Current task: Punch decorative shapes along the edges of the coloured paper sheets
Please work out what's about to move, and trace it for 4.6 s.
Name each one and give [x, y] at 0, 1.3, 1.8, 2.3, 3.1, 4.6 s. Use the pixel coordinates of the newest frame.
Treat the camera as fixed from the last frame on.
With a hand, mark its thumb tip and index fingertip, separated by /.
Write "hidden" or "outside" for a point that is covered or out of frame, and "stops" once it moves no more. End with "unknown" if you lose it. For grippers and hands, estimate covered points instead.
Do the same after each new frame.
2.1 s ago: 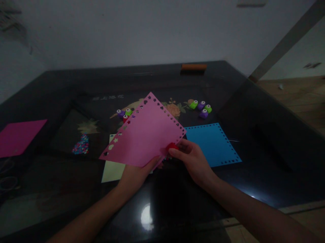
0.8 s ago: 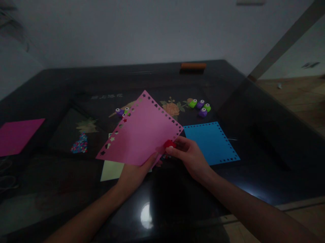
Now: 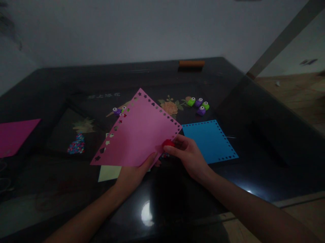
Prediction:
light pink paper sheet: [138, 132] [128, 127] [123, 124] [123, 122] [123, 122] [146, 131]
red craft punch: [168, 145] [167, 145] [174, 140] [169, 143] [169, 139] [199, 99]
left hand: [154, 154]/[157, 161] [152, 149]/[155, 155] [147, 146]/[150, 151] [147, 146]/[149, 151] [147, 144]/[151, 151] [152, 152]/[148, 137]
right hand: [163, 147]/[163, 141] [164, 148]/[163, 140] [178, 130]/[163, 139] [174, 135]/[161, 142] [169, 138]/[163, 136] [196, 101]/[196, 96]

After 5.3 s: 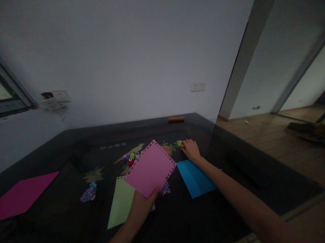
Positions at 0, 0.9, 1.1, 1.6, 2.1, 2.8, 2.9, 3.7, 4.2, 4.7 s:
light pink paper sheet: [151, 169] [166, 174] [169, 177] [172, 175] [181, 172] [200, 169] [200, 172] [198, 173] stops
left hand: [156, 186]/[153, 179] [166, 191]/[164, 212] [167, 195]/[164, 218] [165, 189]/[163, 207] [172, 191]/[172, 205] [185, 192]/[188, 191] [184, 191]/[188, 190] [188, 196]/[190, 185] stops
right hand: [182, 148]/[182, 145] [186, 165]/[182, 167] [186, 170]/[183, 166] [186, 172]/[184, 166] [193, 163]/[193, 158] [210, 161]/[208, 155] [208, 163]/[207, 156] [206, 165]/[204, 158] stops

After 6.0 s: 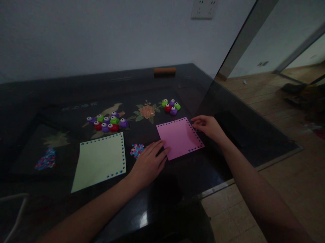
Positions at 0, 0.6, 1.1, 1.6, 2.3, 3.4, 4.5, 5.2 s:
pale green paper sheet: [101, 161] [101, 161] [101, 161] [101, 161] [103, 159] [93, 158] [134, 134] [142, 133]
left hand: [164, 158]/[170, 149] [164, 158]/[170, 149] [164, 159]/[172, 149] [91, 145]/[96, 138] [103, 152]/[100, 137] [81, 142]/[78, 140] [129, 145]/[129, 152] [128, 145]/[131, 152]
right hand: [192, 126]/[191, 122] [191, 126]/[190, 122] [192, 125]/[191, 122] [187, 121]/[186, 119] [119, 144]/[120, 133] [112, 144]/[110, 141] [149, 141]/[149, 141] [151, 146]/[149, 142]

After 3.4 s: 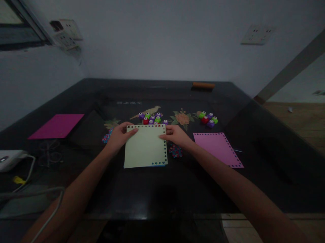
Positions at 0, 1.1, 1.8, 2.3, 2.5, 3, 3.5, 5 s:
pale green paper sheet: [146, 145] [185, 135] [189, 136] [193, 130] [194, 131] [194, 129] [194, 130] [198, 125]
purple craft punch: [141, 116] [141, 116] [141, 116] [141, 116] [140, 116] [139, 115] [143, 114] [182, 153]
left hand: [139, 130]/[135, 128] [177, 143]/[174, 149] [176, 143]/[174, 149] [143, 115]/[143, 113] [143, 115]/[140, 114] [142, 117]/[139, 115] [148, 116]/[146, 111] [188, 157]/[187, 148]
right hand: [160, 138]/[158, 135] [196, 145]/[193, 145] [193, 150]/[190, 146] [196, 144]/[194, 140] stops

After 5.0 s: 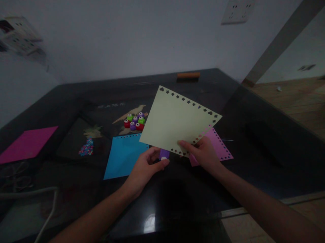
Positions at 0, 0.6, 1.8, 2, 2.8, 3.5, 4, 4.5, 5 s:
pale green paper sheet: [177, 122] [173, 128] stops
left hand: [170, 160]/[169, 149] [167, 158]/[166, 157] [166, 154]/[165, 154] [166, 154]/[166, 153] [166, 155]/[165, 153] [166, 155]/[166, 151] [166, 155]/[166, 152] stops
right hand: [178, 142]/[175, 139] [177, 146]/[174, 144] [174, 149]/[174, 145] stops

